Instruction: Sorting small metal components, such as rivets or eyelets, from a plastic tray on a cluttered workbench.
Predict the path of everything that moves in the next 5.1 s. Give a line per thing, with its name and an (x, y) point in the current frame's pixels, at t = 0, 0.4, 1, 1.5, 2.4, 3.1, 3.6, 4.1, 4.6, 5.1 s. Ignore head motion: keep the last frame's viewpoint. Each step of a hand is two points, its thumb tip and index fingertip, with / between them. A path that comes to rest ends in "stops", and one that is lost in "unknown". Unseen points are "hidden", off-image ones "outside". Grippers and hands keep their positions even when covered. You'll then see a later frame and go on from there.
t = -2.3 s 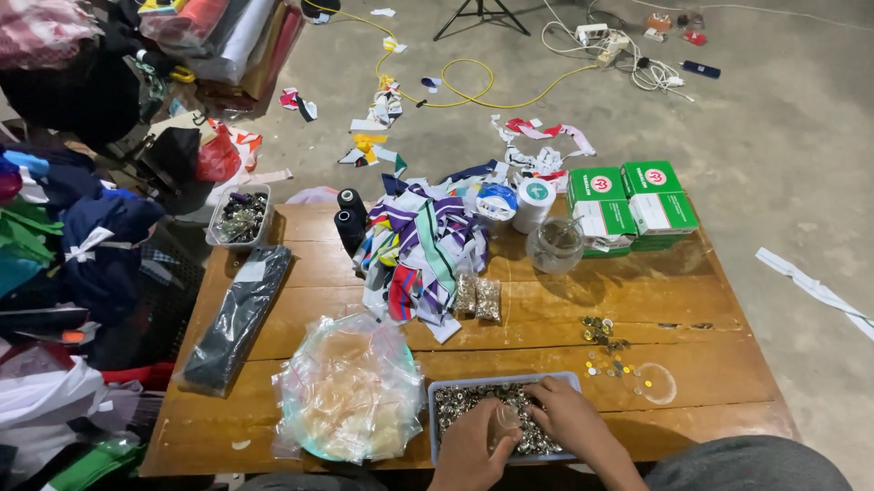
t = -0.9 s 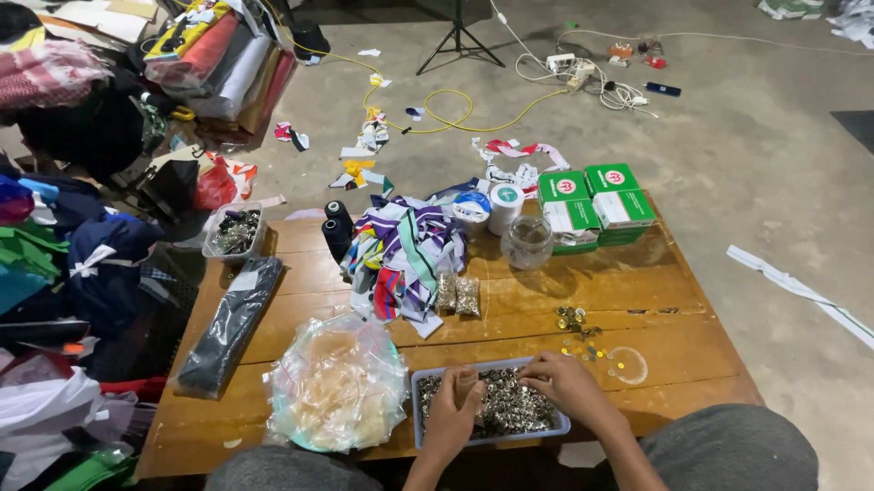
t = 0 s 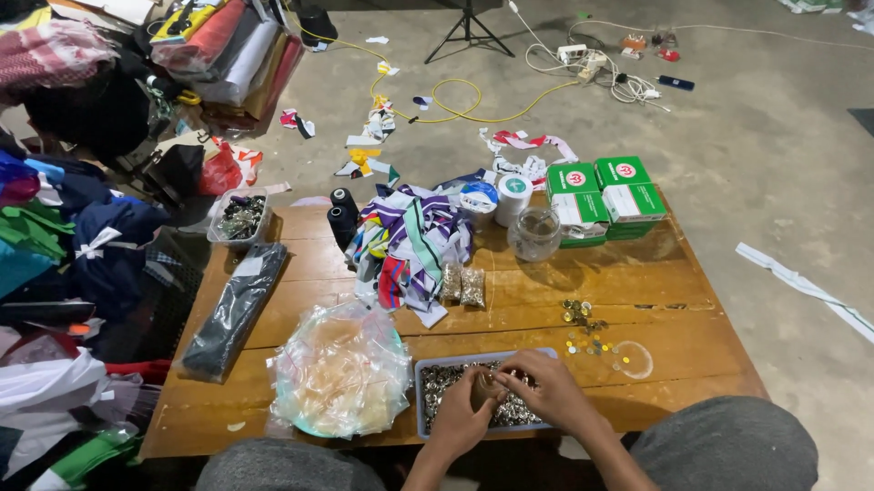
small clear plastic bag: (489, 389) (485, 387) (473, 373) (459, 378) (477, 382) (473, 381) (474, 382) (478, 382) (488, 381) (474, 380)
left hand: (506, 392)/(495, 379) (505, 402)/(486, 366) (489, 388)/(477, 369) (487, 380)/(470, 370) (497, 383)/(491, 377) (493, 375)/(486, 372) (494, 384)/(489, 379) (496, 386)/(488, 376) (502, 393)/(495, 373) (492, 377)/(487, 377)
right hand: (499, 380)/(496, 375) (498, 383)/(492, 378) (510, 382)/(502, 377) (507, 382)/(503, 375) (500, 381)/(493, 372) (500, 388)/(498, 383) (505, 377)/(505, 380) (511, 370)/(502, 361) (512, 364)/(503, 345) (524, 379)/(514, 368)

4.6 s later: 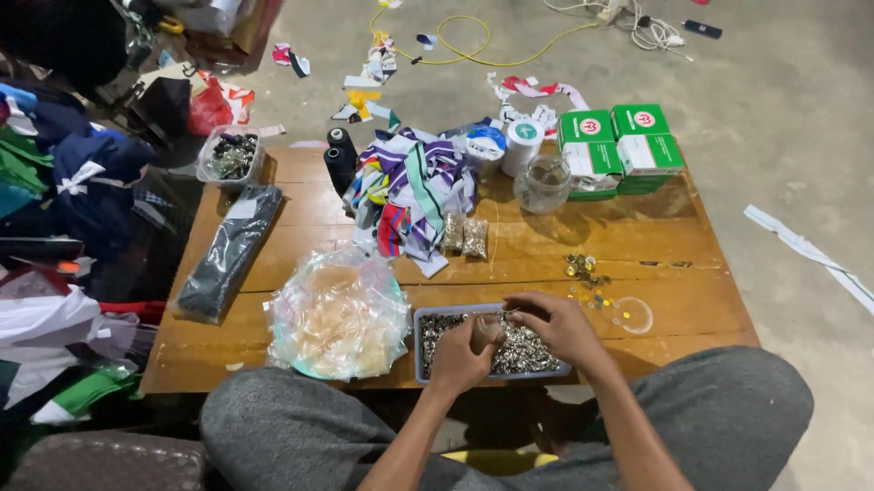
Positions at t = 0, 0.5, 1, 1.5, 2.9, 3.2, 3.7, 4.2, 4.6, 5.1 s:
small clear plastic bag: (486, 331) (473, 330) (463, 336) (485, 333) (478, 339) (485, 334) (469, 330) (464, 329) (477, 332) (479, 340)
left hand: (499, 344)/(494, 325) (491, 327)/(485, 328) (481, 334)/(472, 330) (502, 336)/(494, 330) (492, 352)/(483, 331) (501, 339)/(496, 324) (483, 324)/(480, 320) (478, 320)/(476, 324) (494, 325)/(489, 322) (505, 347)/(495, 337)
right hand: (512, 315)/(504, 297) (522, 332)/(513, 321) (518, 336)/(508, 324) (527, 331)/(523, 319) (525, 331)/(522, 324) (520, 319)/(511, 312) (499, 340)/(493, 328) (501, 347)/(496, 335) (493, 347)/(496, 343) (508, 347)/(512, 343)

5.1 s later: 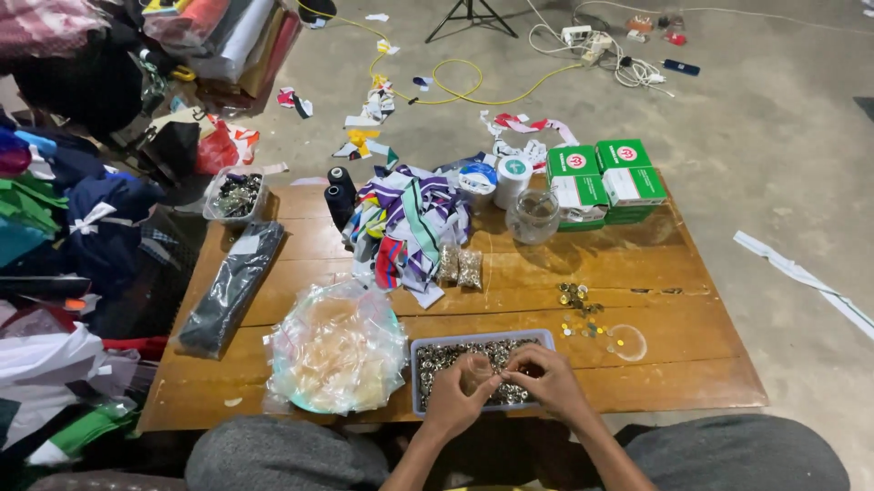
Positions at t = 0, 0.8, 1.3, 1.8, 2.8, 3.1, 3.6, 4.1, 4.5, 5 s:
small clear plastic bag: (475, 371) (482, 366) (473, 357) (465, 359) (471, 360) (469, 361) (473, 362) (471, 356) stops
left hand: (500, 378)/(491, 367) (501, 385)/(496, 349) (494, 374)/(480, 337) (482, 366)/(478, 343) (490, 366)/(485, 354) (489, 365)/(484, 352) (492, 366)/(486, 360) (491, 356)/(485, 348) (488, 351)/(478, 347) (491, 353)/(480, 355)
right hand: (504, 377)/(508, 373) (490, 366)/(488, 361) (499, 367)/(498, 344) (505, 372)/(491, 359) (518, 375)/(497, 367) (506, 378)/(497, 370) (501, 367)/(491, 359) (503, 369)/(499, 362) (488, 358)/(491, 357) (520, 354)/(509, 347)

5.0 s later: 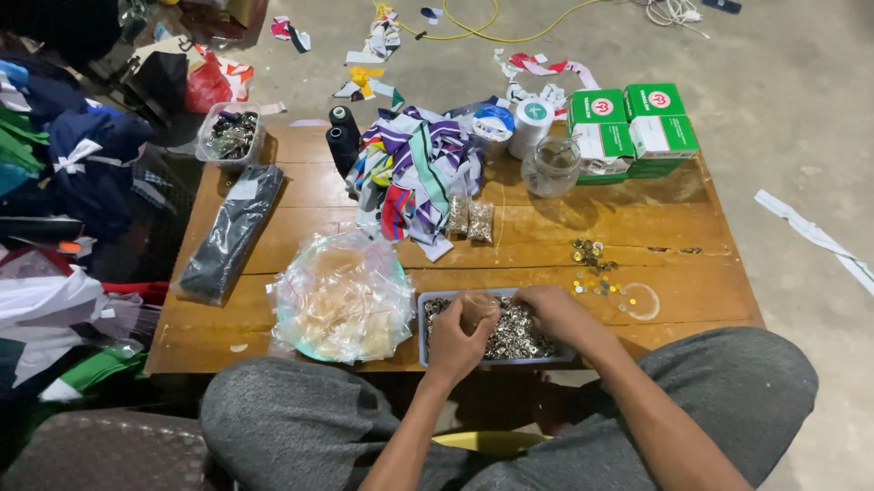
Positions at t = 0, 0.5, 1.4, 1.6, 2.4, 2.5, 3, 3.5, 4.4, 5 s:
left hand: (500, 311)/(489, 313) (503, 315)/(488, 319) (486, 303)/(477, 309) (489, 305)/(480, 313) (483, 318)/(469, 314) (486, 317)/(471, 317) (490, 314)/(472, 320) (487, 314)/(476, 310) (482, 314)/(475, 308) (489, 312)/(474, 306)
right hand: (527, 311)/(516, 304) (533, 310)/(519, 313) (506, 326)/(504, 315) (508, 327)/(506, 319) (520, 312)/(513, 308) (519, 316)/(511, 309) (495, 329)/(492, 318) (498, 334)/(497, 325) (489, 331)/(492, 325) (498, 316)/(504, 317)

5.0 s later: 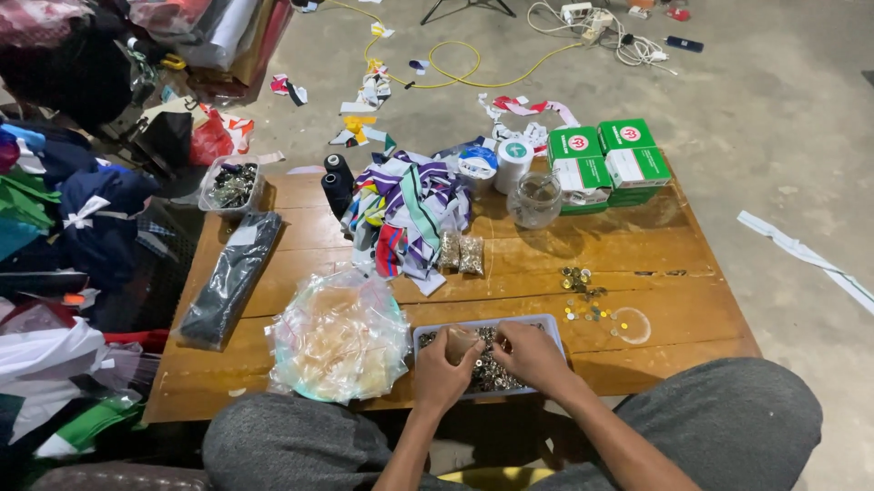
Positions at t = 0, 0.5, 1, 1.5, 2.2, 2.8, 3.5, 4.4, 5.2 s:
left hand: (483, 344)/(468, 338) (485, 362)/(479, 347) (482, 346)/(474, 339) (480, 342)/(468, 343) (475, 343)/(464, 337) (476, 345)/(464, 339) (478, 345)/(464, 342) (472, 343)/(464, 336) (482, 350)/(477, 346)
right hand: (493, 347)/(499, 348) (493, 329)/(489, 324) (499, 358)/(494, 349) (511, 342)/(496, 331) (505, 344)/(496, 330) (498, 341)/(499, 332) (498, 351)/(498, 338) (503, 348)/(507, 338) (502, 339)/(501, 327)

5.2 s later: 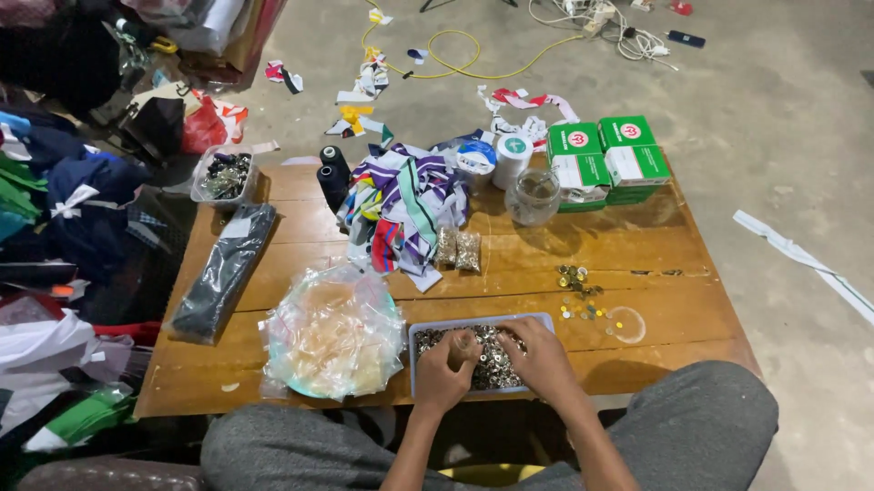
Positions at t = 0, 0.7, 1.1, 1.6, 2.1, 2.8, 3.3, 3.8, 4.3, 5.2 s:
left hand: (479, 348)/(474, 344) (476, 345)/(471, 337) (472, 343)/(465, 335) (473, 342)/(466, 334) (473, 339)/(465, 333) (468, 339)/(462, 334) (468, 340)/(460, 336) (464, 337)/(457, 337) (465, 336)/(457, 337) (467, 346)/(461, 347)
right hand: (499, 337)/(499, 325) (477, 374)/(472, 337) (488, 354)/(481, 337) (479, 345)/(482, 334) (477, 342)/(484, 330) (488, 344)/(491, 327) (477, 343)/(478, 336) (490, 346)/(481, 343) (502, 348)/(492, 333) (509, 346)/(496, 329)

